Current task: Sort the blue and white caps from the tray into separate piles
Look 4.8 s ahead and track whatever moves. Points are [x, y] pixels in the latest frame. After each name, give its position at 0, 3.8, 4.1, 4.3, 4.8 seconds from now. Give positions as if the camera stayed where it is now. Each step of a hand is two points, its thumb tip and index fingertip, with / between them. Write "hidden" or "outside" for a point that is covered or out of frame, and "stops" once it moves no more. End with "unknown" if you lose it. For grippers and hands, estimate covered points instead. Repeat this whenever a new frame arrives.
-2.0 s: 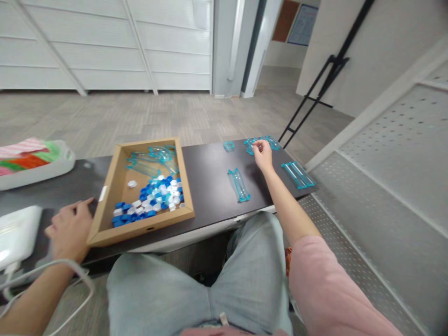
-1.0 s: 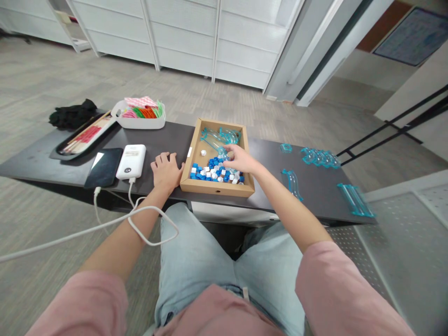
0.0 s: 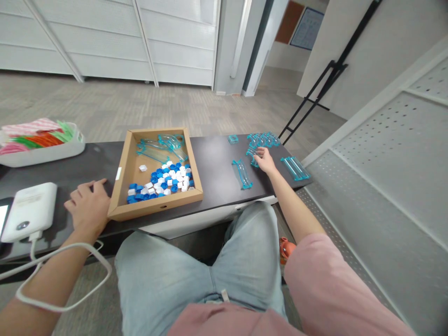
curved teal track piece: [252, 155] [245, 142] stops
right hand: [251, 155]/[255, 149] [249, 143]/[248, 141] [274, 130]/[253, 129] [308, 135]/[268, 123] [276, 193]/[231, 175]

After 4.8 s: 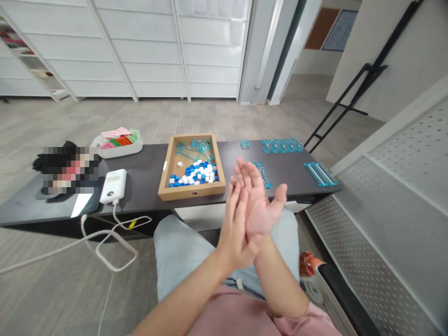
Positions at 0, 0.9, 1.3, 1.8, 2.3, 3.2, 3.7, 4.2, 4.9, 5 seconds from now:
curved teal track piece: [202, 146] [203, 144] [199, 141] [189, 127] [209, 123] [258, 146] stops
left hand: [261, 237]/[244, 195] [202, 147]/[199, 148] [195, 138]/[193, 140] [186, 130]/[184, 133] [207, 128]/[202, 134] [255, 148]/[252, 149] [249, 145]/[247, 140] [245, 148]/[244, 139] [196, 140]/[187, 134] [202, 144]/[195, 143]
right hand: [286, 178]/[250, 164] [272, 168]/[273, 170] [272, 169]/[270, 170] [271, 170]/[271, 170] [271, 170]/[271, 169] [270, 171]/[270, 170] [270, 171]/[270, 170] [271, 171]/[270, 170] [273, 169]/[271, 170] [273, 168]/[272, 170]

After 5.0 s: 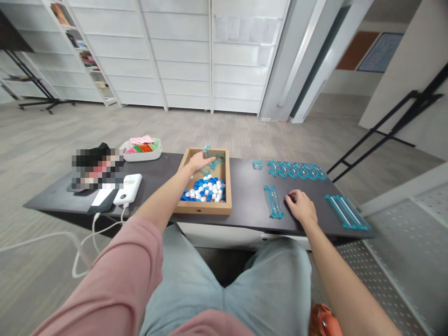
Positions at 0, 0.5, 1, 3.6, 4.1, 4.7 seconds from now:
straight teal track piece: [212, 157] [212, 158] [217, 152] [330, 211] [324, 208] [324, 208]
left hand: [215, 159]/[209, 157] [214, 157]/[211, 160] [223, 157]/[219, 160] [169, 180]/[171, 181] [173, 183]/[168, 177] [174, 183]/[168, 176]
right hand: [287, 195]/[286, 197] [287, 196]/[288, 198] [290, 192]/[293, 195] [336, 216]/[338, 214] [226, 178]/[226, 174] [205, 165]/[205, 165]

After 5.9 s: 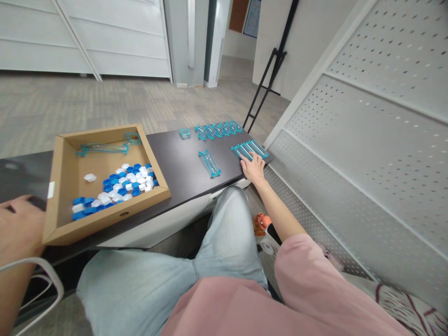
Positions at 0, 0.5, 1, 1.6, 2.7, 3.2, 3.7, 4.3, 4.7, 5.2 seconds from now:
short teal track piece: [132, 138] [132, 138] [132, 138] [132, 138] [132, 138] [132, 138] [132, 138] [125, 155] [174, 131] [189, 142]
right hand: [242, 162]/[240, 156] [242, 161]/[241, 155] [242, 161]/[242, 156] [244, 161]/[243, 156] [244, 161]/[241, 156] [221, 154]/[221, 152] [135, 138]/[135, 135] [124, 158]/[130, 153] [174, 140]/[174, 133] [193, 143]/[191, 143]

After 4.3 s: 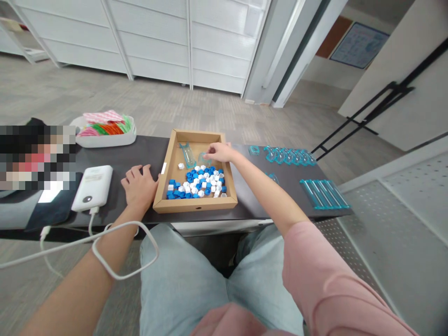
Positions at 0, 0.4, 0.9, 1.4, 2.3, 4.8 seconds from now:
short teal track piece: [205, 156] [249, 147] [255, 159] stops
long bent teal track piece: [188, 156] [188, 156] [188, 156] [188, 156] [208, 141] [287, 193]
left hand: [156, 175]/[148, 167] [152, 173]/[147, 167] [155, 174]/[147, 168] [155, 174]/[147, 167] [154, 173]/[148, 167] [144, 176]/[141, 163]
right hand: [203, 157]/[208, 155] [244, 154]/[247, 148] [257, 161]/[255, 160] [250, 152]/[248, 152] [211, 151]/[213, 156] [279, 212]/[275, 201]

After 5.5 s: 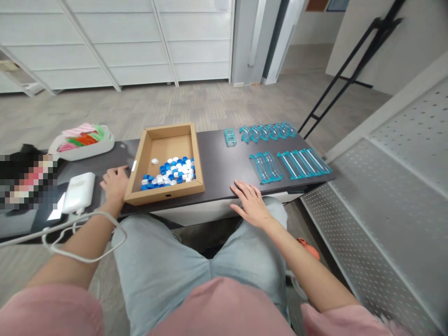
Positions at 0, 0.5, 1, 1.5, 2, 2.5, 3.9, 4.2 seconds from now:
left hand: [126, 172]/[125, 170] [129, 174]/[127, 168] [133, 173]/[129, 167] [136, 173]/[130, 167] [136, 173]/[130, 167] [137, 173]/[130, 167] [131, 174]/[128, 169] [128, 174]/[127, 169]
right hand: [231, 205]/[226, 184] [233, 203]/[228, 184] [186, 174]/[182, 166] [168, 185]/[169, 169] [173, 170]/[169, 161] [170, 177]/[164, 170] [219, 153]/[220, 153] [220, 156]/[218, 156]

